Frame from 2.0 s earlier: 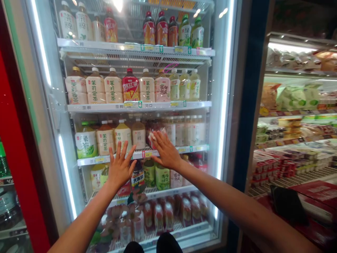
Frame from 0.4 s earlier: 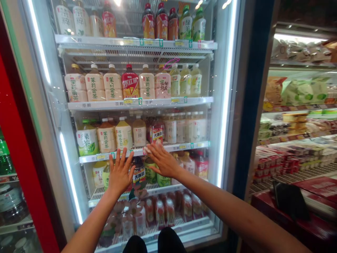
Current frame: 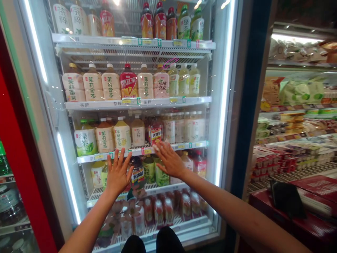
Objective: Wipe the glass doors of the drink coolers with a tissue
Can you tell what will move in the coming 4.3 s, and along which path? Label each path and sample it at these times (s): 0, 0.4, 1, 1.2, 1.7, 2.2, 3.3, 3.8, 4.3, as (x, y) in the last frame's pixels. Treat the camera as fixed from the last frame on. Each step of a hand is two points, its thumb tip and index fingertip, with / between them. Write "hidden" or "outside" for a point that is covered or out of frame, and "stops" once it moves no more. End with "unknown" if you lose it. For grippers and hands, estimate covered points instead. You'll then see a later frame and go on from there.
white tissue: (158, 146) (176, 143) (176, 157) (195, 148) (177, 157) (160, 162) (115, 175) (143, 152) (170, 159)
left hand: (132, 167)/(131, 153) (136, 168)/(138, 156) (159, 170)/(162, 156) (159, 170)/(162, 157) unknown
right hand: (156, 164)/(155, 149) (168, 156)/(171, 142) (174, 170)/(173, 156) (183, 161)/(192, 149) (174, 169)/(177, 155) (160, 173)/(157, 161) (117, 191)/(108, 178) (137, 171)/(134, 157) (166, 171)/(169, 158)

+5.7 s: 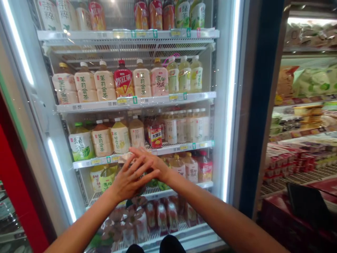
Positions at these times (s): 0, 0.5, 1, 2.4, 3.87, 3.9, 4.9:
white tissue: (128, 157) (129, 169) (145, 193) (129, 200) (145, 199) (145, 199) (125, 199)
left hand: (145, 180)/(158, 173) (139, 180)/(147, 167) (143, 200)/(148, 184) (128, 208)/(129, 192) (143, 207)/(148, 190) (142, 206)/(148, 190) (123, 207)/(125, 191)
right hand: (135, 165)/(127, 155) (158, 173)/(151, 161) (158, 185)/(152, 174) stops

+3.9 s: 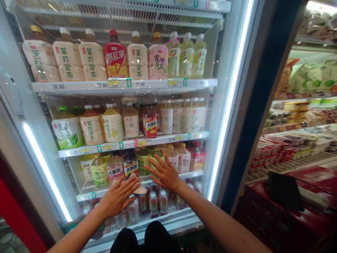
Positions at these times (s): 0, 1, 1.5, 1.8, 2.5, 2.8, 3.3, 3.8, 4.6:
white tissue: (137, 188) (117, 188) (111, 190) (109, 179) (128, 179) (136, 178) (140, 177) (139, 185) (121, 170)
left hand: (135, 194)/(140, 179) (115, 196)/(117, 180) (111, 196)/(110, 181) (112, 191)/(109, 175) (125, 187)/(128, 172) (133, 186)/(136, 171) (138, 185)/(141, 169) (136, 190)/(141, 176) (123, 184)/(122, 168)

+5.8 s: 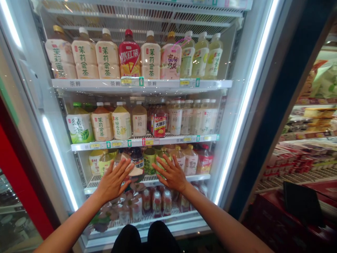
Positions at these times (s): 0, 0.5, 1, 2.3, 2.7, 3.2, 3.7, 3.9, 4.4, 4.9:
white tissue: (131, 168) (138, 162) (141, 158) (139, 168) (139, 160) (142, 171) (126, 162) (129, 176) (127, 186) (127, 187)
left hand: (131, 181)/(134, 165) (137, 177)/(141, 162) (139, 172)/(141, 157) (136, 178)/(141, 163) (138, 168)/(141, 152) (139, 178)/(144, 163) (127, 176)/(126, 161) (128, 183)/(128, 168) (125, 191)/(127, 177) (126, 194)/(127, 180)
right hand: (158, 173)/(152, 165) (157, 173)/(152, 165) (158, 173)/(152, 165) (158, 174)/(152, 164) (151, 153)/(149, 139) (149, 161)/(146, 145) (140, 163)/(136, 147) (134, 168)/(131, 151) (132, 173)/(128, 155) (132, 173)/(128, 157)

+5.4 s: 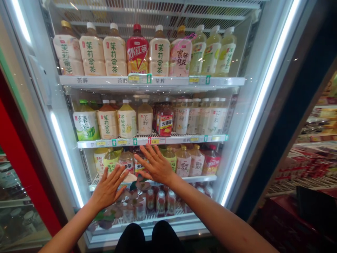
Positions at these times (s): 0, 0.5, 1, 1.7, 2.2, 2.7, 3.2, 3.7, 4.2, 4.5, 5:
white tissue: (128, 177) (127, 170) (125, 162) (128, 164) (129, 167) (127, 171) (128, 172) (131, 178) (149, 164) (155, 175) (160, 181)
left hand: (127, 182)/(127, 167) (127, 178)/(127, 162) (126, 174)/(125, 158) (128, 177)/(127, 161) (129, 178)/(127, 162) (128, 180)/(126, 164) (129, 180)/(128, 164) (131, 183)/(132, 168) (147, 174)/(151, 158) (151, 181)/(156, 166) (155, 187)/(163, 174)
right hand: (139, 171)/(135, 155) (139, 171)/(135, 155) (139, 171)/(135, 155) (139, 171)/(135, 155) (139, 171)/(136, 155) (139, 171)/(135, 155) (139, 171)/(135, 155) (139, 171)/(135, 155) (164, 168)/(161, 155) stops

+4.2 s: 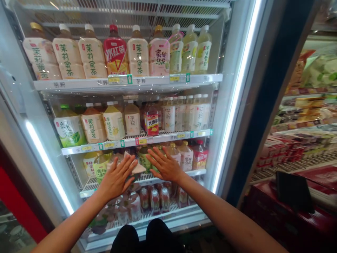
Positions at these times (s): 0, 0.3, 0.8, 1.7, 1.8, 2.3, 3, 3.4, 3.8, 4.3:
white tissue: (135, 166) (143, 176) (149, 182) (170, 152) (182, 142) (169, 144) (160, 149) (144, 156) (150, 152) (147, 141)
left hand: (135, 177)/(137, 160) (139, 182)/(142, 167) (144, 188)/(150, 175) (132, 186)/(126, 165) (122, 178)/(114, 161) (123, 176)/(119, 164) (124, 176)/(119, 164) (123, 178)/(119, 167) (124, 177)/(121, 164) (129, 162)/(124, 150)
right hand: (151, 169)/(146, 156) (151, 169)/(146, 156) (152, 169)/(147, 155) (168, 168)/(165, 151) (170, 159)/(171, 145) (150, 162)/(158, 147) (142, 171)/(150, 152) (126, 178)/(134, 159) (132, 170)/(140, 152) (130, 163)/(140, 144)

